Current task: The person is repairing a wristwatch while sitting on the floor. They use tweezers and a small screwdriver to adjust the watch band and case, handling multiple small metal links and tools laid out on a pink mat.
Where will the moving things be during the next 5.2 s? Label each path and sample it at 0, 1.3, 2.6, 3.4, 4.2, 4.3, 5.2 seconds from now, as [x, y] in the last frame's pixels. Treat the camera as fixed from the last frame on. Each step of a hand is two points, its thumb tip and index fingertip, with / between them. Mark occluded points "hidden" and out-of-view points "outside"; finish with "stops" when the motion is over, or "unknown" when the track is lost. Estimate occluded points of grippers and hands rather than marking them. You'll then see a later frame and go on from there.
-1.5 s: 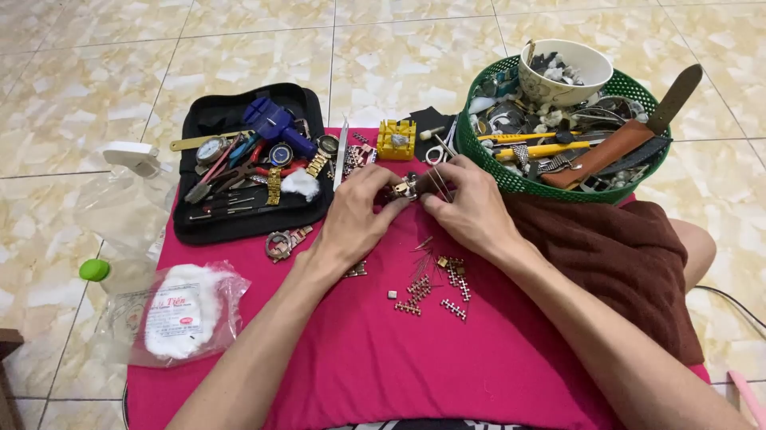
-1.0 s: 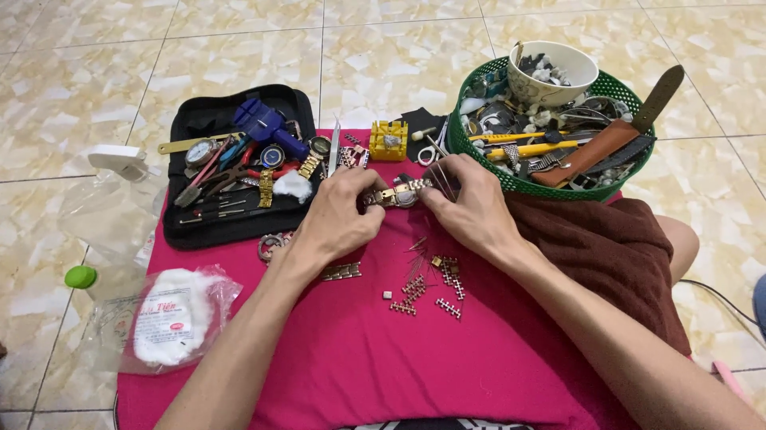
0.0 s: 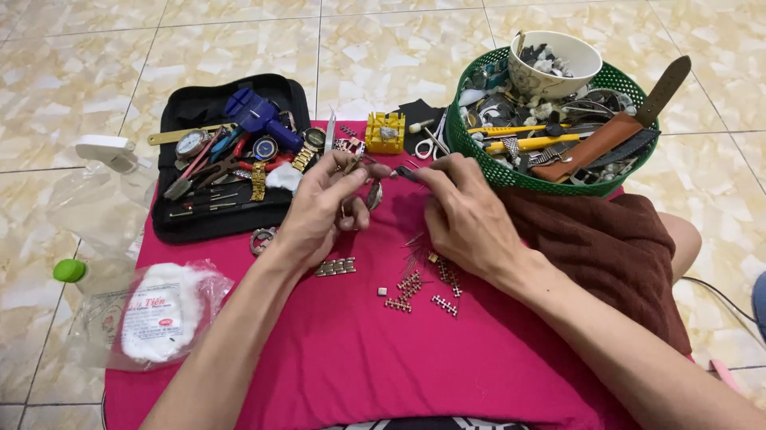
two-tone metal wristwatch: [370, 195] [396, 199] [392, 201] [395, 200] [388, 186] stops
metal tweezers: [409, 174] [409, 177] [400, 185] [403, 187] [412, 189] [412, 188] [403, 193]
left hand: [361, 170]/[361, 165] [403, 217]/[402, 209] [391, 196]/[382, 190] [390, 197]/[383, 188] [385, 184]/[381, 179] [381, 177]/[381, 183] [380, 176]/[391, 165]
right hand: [431, 197]/[415, 172] [424, 189]/[433, 181] [415, 195]/[414, 196] [422, 194]/[420, 196] [427, 196]/[428, 192] [426, 194]/[428, 191] [420, 199]/[425, 201]

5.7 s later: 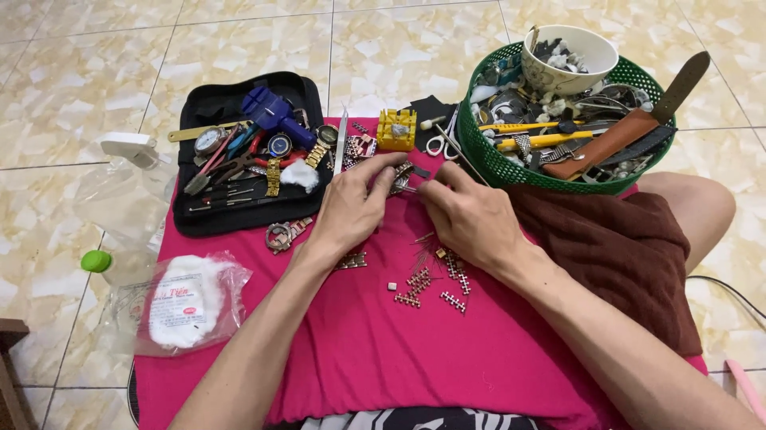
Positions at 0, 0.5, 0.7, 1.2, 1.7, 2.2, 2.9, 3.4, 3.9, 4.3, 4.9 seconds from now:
two-tone metal wristwatch: [399, 178] [392, 177] [391, 176] [390, 174] [379, 191] [352, 205] stops
metal tweezers: [409, 189] [414, 184] [415, 182] [407, 187] hidden hidden [323, 168] [319, 175] [323, 174] stops
left hand: [387, 174]/[407, 159] [384, 184]/[396, 157] [384, 184]/[394, 159] [377, 183]/[401, 149] [386, 201]/[399, 181] [341, 173]/[348, 160] [308, 177]/[292, 178] [307, 180]/[299, 182] [307, 178]/[299, 183] [310, 179]/[301, 184] [302, 183]/[292, 183]
right hand: [426, 193]/[423, 192] [429, 192]/[428, 186] [433, 191]/[431, 183] [421, 192]/[420, 193] [466, 175]/[453, 147] [458, 183]/[443, 167] [338, 177]/[331, 172] [335, 185]/[332, 177] [339, 185]/[338, 172] [345, 182]/[336, 179] [359, 163]/[350, 160]

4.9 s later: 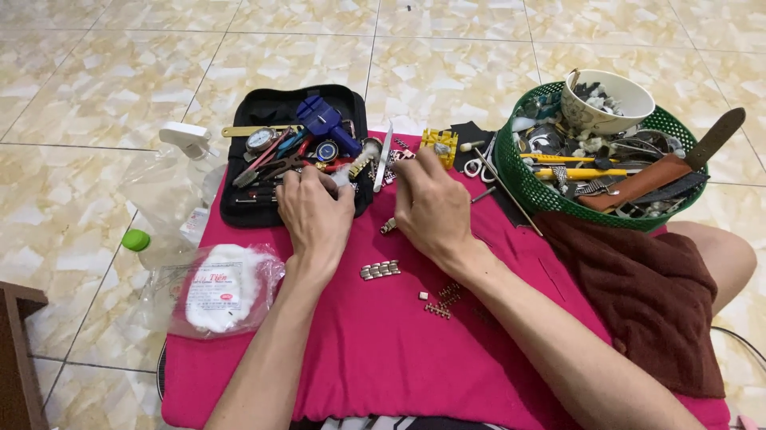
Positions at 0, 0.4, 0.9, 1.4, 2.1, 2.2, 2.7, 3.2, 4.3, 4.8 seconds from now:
metal tweezers: [367, 178] [367, 176] [395, 166] [425, 155] [418, 183] [426, 182] [407, 188] [383, 191] [370, 195] [368, 195]
small cotton tuft: hidden hidden hidden [404, 144] [381, 185] [381, 182] [377, 171] [355, 174] hidden hidden
left hand: [340, 189]/[331, 188] [341, 188]/[331, 189] [342, 187]/[331, 190] [336, 189]/[331, 175] [383, 164]/[386, 171] [382, 161]/[387, 171] [372, 160]/[369, 156] [344, 163]/[342, 159] [340, 180]/[340, 183] [324, 182]/[304, 174]
right hand: [402, 176]/[393, 172] [390, 183]/[377, 184] [380, 186]/[372, 183] [440, 168]/[435, 164] [431, 197]/[425, 188] [437, 195]/[430, 186] [414, 199]/[406, 184] [391, 200]/[383, 187] [385, 206]/[379, 195] [379, 207]/[365, 206]

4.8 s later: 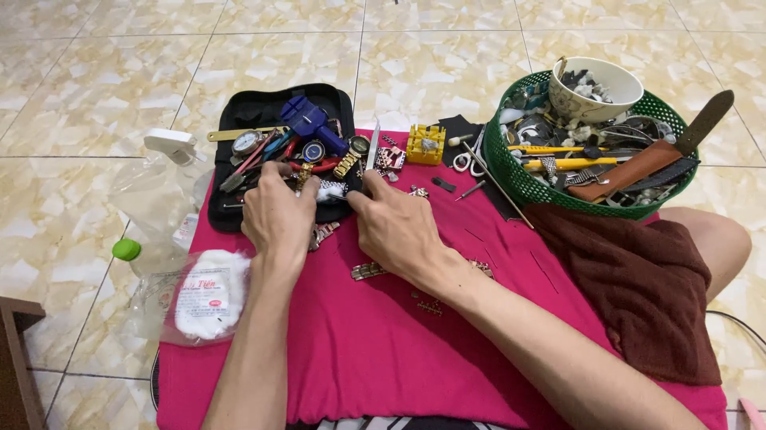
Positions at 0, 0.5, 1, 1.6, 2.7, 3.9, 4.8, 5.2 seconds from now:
metal tweezers: [356, 194] [354, 195] [351, 195] [412, 186] [428, 175] [422, 177] [415, 180] [414, 182]
left hand: [312, 182]/[291, 175] [310, 166]/[296, 168] [333, 183]/[315, 186] [374, 178]/[405, 170] [390, 166]/[386, 156] [402, 176]/[396, 162] [399, 177]/[373, 151] [397, 180]/[373, 149]
right hand: [367, 206]/[353, 205] [363, 201]/[345, 195] [379, 206]/[366, 197] [430, 198]/[419, 187] [443, 192]/[433, 176] [438, 195]/[425, 175] [434, 196]/[419, 178] [434, 199]/[419, 184]

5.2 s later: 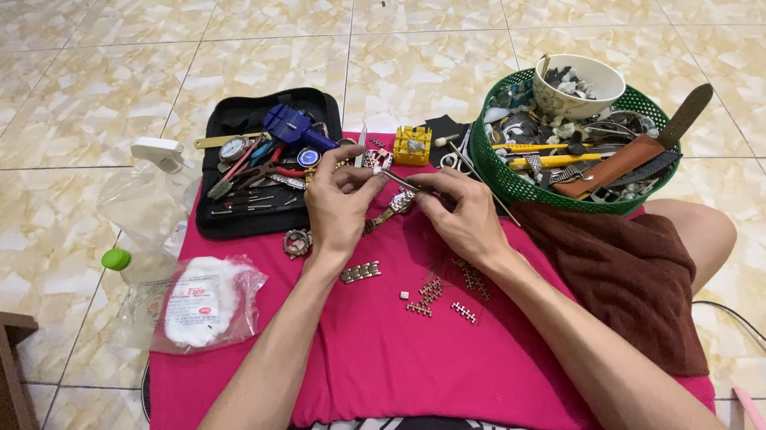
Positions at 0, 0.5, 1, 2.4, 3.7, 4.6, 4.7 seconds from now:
metal tweezers: [402, 182] [404, 186] [406, 182] [393, 174] [258, 175] [248, 162] [248, 161]
small cotton tuft: [377, 170] [379, 174] [383, 170] [378, 161] [238, 162] [234, 148] [234, 147]
clear spray bottle with white trigger: [146, 197] [146, 197] [146, 197] [146, 197] [174, 196] [167, 196] [166, 195]
left hand: [386, 180]/[361, 149] [389, 181]/[364, 150] [387, 183]/[383, 156] [319, 158]/[316, 146] [235, 158]/[194, 157] [245, 155]/[206, 140] [245, 156]/[206, 139]
right hand: [421, 198]/[407, 183] [421, 198]/[405, 184] [425, 196]/[413, 182] [406, 189]/[393, 172] [272, 190]/[269, 185] [261, 178]/[262, 178] [260, 179]/[262, 179]

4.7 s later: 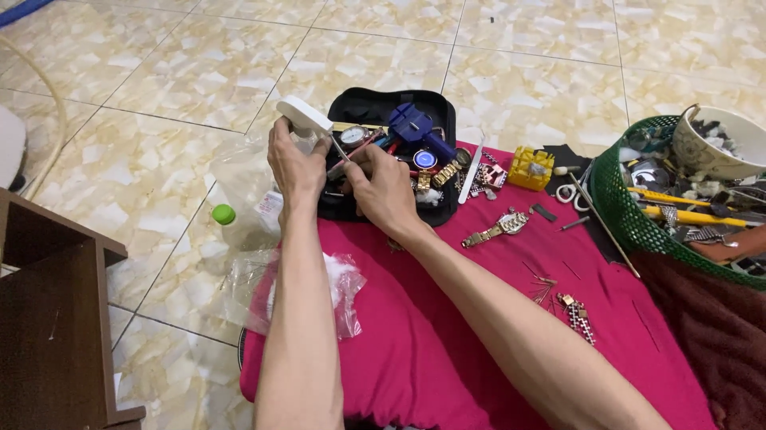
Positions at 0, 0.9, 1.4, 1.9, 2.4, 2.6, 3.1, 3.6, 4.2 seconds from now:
two-tone metal wristwatch: [505, 225] [505, 225] [505, 225] [505, 225] [505, 225] [505, 225] [529, 218] [518, 217] [520, 219]
metal tweezers: [340, 148] [342, 147] [338, 151] [405, 146] [527, 211] [531, 224] [528, 226] [535, 220] [530, 231]
small cotton tuft: [330, 133] [332, 130] [328, 136] [390, 130] [502, 197] [505, 211] [508, 219] [513, 209] [505, 221]
clear spray bottle with white trigger: [262, 167] [255, 167] [252, 172] [254, 168] [279, 170] stops
left hand: [329, 143]/[297, 121] [318, 142]/[290, 128] [318, 140]/[285, 132] [295, 156]/[258, 140] [446, 155]/[446, 150] [482, 195]/[486, 194] [500, 226]/[487, 219] [484, 231]/[476, 229] [490, 231]/[491, 219]
right hand: [348, 167]/[347, 167] [352, 166]/[348, 167] [351, 169]/[347, 168] [419, 168]/[415, 159] [541, 224]/[538, 219] [547, 236]/[546, 233] [542, 238]/[542, 234] [550, 234]/[548, 230] [543, 241]/[541, 235]

